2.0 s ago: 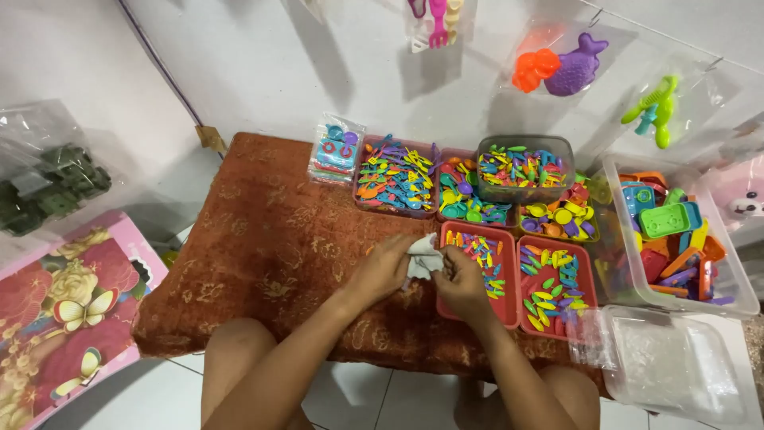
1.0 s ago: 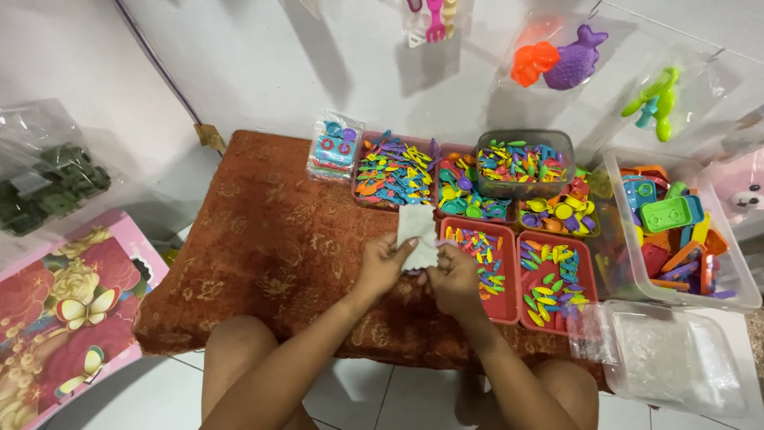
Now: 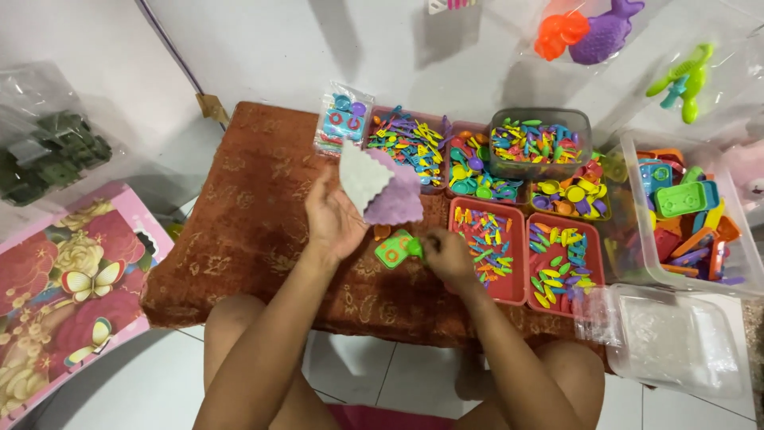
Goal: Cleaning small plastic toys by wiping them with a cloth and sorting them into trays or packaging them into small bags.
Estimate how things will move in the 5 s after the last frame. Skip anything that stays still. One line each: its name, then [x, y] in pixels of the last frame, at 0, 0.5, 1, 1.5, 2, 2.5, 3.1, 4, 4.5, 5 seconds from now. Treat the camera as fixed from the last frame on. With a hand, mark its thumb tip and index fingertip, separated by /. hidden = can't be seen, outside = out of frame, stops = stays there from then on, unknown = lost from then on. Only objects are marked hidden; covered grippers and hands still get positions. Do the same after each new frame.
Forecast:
purple and white cloth: [380, 186] [323, 177] [319, 183] [326, 184] [400, 207] [408, 213] [423, 230] [422, 239] stops
small green toy pan: [414, 247] [393, 250] [393, 250] [393, 250] [393, 250] hidden hidden hidden hidden hidden
blue toy utensil set: hidden hidden hidden [447, 144] [409, 204] [405, 209] hidden hidden hidden hidden
left hand: [328, 165]/[365, 167] [284, 170]/[304, 153] [286, 181]/[309, 169] [320, 178]/[341, 171] [365, 184]/[387, 179] [376, 187]/[397, 186] [422, 213]/[423, 212] [428, 226]/[426, 218] [429, 229]/[421, 226] [428, 227]/[420, 226]
right hand: [424, 243]/[422, 239] [434, 179]/[435, 175] [434, 171]/[435, 160] [433, 148]/[439, 142] [412, 180]/[406, 155] [441, 219]/[433, 213] [442, 209]/[439, 217] [435, 229]/[444, 229] stops

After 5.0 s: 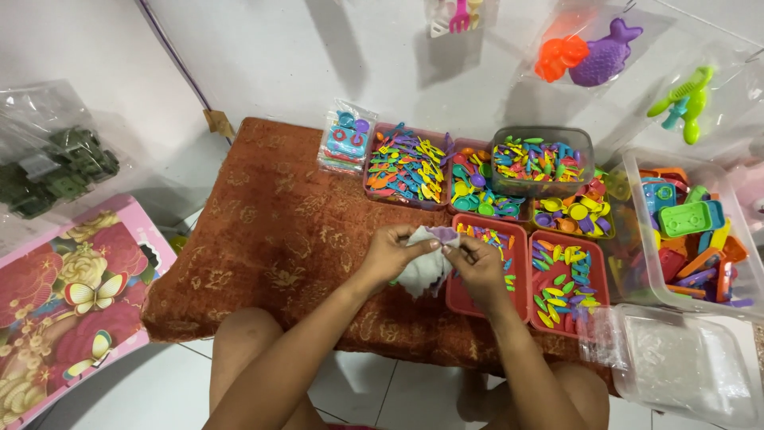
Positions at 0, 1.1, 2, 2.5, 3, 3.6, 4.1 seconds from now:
purple and white cloth: [427, 260] [430, 249] [427, 251] [433, 241] [435, 239] [433, 240] [435, 246]

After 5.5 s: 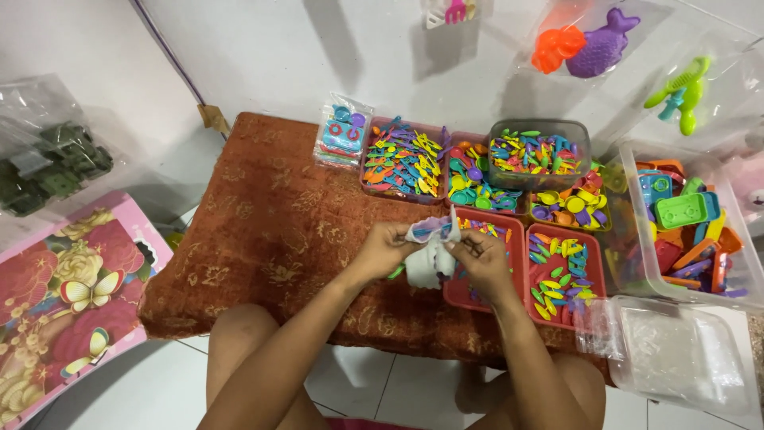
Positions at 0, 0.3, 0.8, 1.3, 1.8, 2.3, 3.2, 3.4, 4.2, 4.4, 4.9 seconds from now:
purple and white cloth: [431, 251] [428, 251] [431, 253] [430, 255] [431, 255] [427, 251] [429, 254] [428, 255] [424, 243] [425, 242] [376, 208]
blue toy utensil set: [430, 229] [421, 224] hidden hidden hidden hidden hidden hidden [434, 253] [436, 257] [445, 221]
left hand: [428, 244]/[430, 231] [427, 243]/[426, 231] [430, 246]/[427, 245] [429, 236]/[429, 233] [429, 241]/[427, 231] [433, 240]/[426, 228] [426, 246]/[424, 231] [427, 240]/[426, 227] [419, 232]/[414, 225] [423, 235]/[416, 227] [355, 187]/[361, 187]
right hand: [446, 245]/[448, 244] [444, 245]/[447, 251] [451, 237]/[449, 235] [449, 243]/[448, 241] [446, 245]/[448, 239] [443, 247]/[445, 238] [446, 249]/[450, 239] [445, 248]/[449, 240] [474, 232]/[474, 214] [446, 242]/[450, 226] [471, 227]/[470, 229]

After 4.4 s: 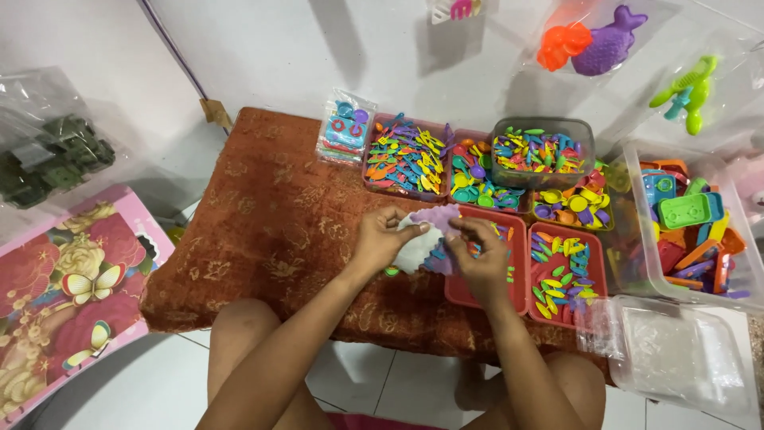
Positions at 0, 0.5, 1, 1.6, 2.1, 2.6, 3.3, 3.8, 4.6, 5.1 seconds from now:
purple and white cloth: [426, 238] [377, 203] [363, 198] [374, 213] [390, 256] [392, 275] [402, 293] [398, 288] [409, 243] [410, 240]
blue toy utensil set: [438, 252] [447, 217] [408, 252] [417, 244] [417, 244] [417, 244] [417, 244] [417, 244] hidden hidden
small red toy food piece: hidden hidden hidden hidden hidden hidden [421, 285] [422, 283] [421, 252] [421, 233]
left hand: [425, 231]/[417, 223] [356, 183]/[362, 182] [321, 183]/[345, 175] [330, 199]/[365, 187] [332, 236]/[375, 223] [338, 251]/[384, 243] [355, 249]/[399, 256] [357, 242]/[402, 254] [419, 222]/[423, 230] [408, 216]/[421, 228]
right hand: [448, 238]/[452, 222] [473, 223]/[471, 226] [424, 258]/[428, 253] [484, 263]/[486, 254] [482, 255]/[480, 243] [492, 251]/[493, 250] [433, 278]/[429, 274] [421, 278]/[418, 278] [432, 239]/[425, 236] [429, 242]/[422, 242]

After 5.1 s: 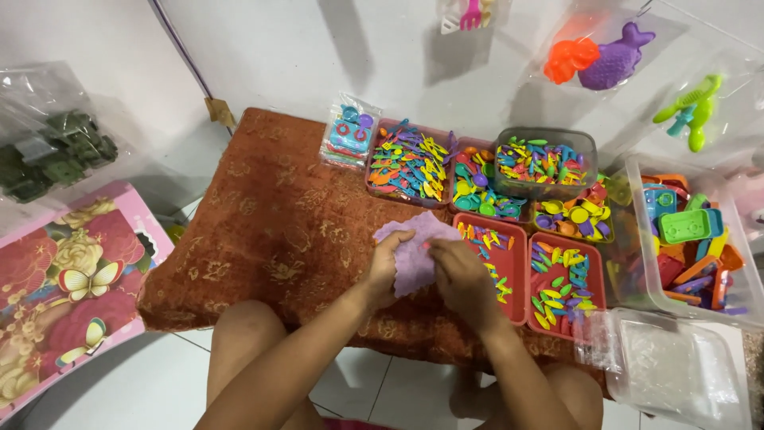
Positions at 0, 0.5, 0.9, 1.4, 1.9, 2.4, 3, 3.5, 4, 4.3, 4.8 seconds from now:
small red toy food piece: [427, 245] [435, 241] [427, 249] [438, 237] [424, 249] [442, 238] [443, 237] [453, 244] [464, 237] [427, 244] [428, 249]
right hand: [435, 255]/[428, 254] [443, 248]/[437, 247] [435, 255]/[430, 256] [445, 245]/[441, 245] [431, 256]/[427, 257] [449, 245]/[445, 244] [442, 254]/[438, 254] [450, 247]/[451, 241] [466, 243]/[469, 233] [437, 258]/[427, 252] [434, 262]/[426, 256]

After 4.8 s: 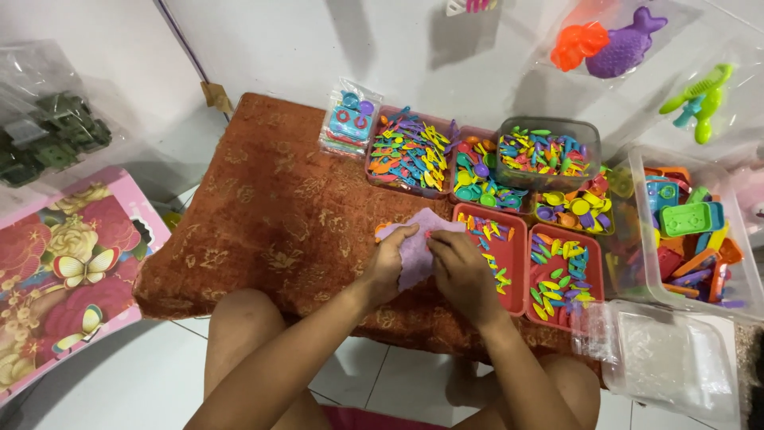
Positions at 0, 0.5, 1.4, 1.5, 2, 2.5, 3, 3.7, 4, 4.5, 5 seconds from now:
purple and white cloth: [417, 246] [417, 246] [421, 244] [417, 246] [419, 246] [419, 248] [415, 248] [411, 237] [408, 230] [399, 225] [405, 226]
small red toy food piece: [429, 235] [434, 230] [443, 225] [434, 237] [437, 235] [438, 226] [429, 236] hidden hidden hidden [415, 271]
left hand: [415, 218]/[430, 231] [419, 219]/[431, 232] [419, 218]/[433, 231] [418, 219]/[434, 231] [420, 218]/[434, 232] [424, 220]/[434, 234] [422, 224]/[435, 238] [404, 212]/[411, 219] [398, 204]/[408, 212] [391, 201]/[396, 207] [397, 203]/[401, 207]
right hand: [435, 249]/[427, 243] [438, 241]/[431, 238] [448, 234]/[443, 234] [438, 239]/[434, 238] [440, 242]/[436, 241] [443, 235]/[438, 238] [432, 242]/[429, 247] [495, 260]/[495, 248] [504, 253]/[501, 248] [469, 247]/[469, 241] [549, 292]/[548, 278]

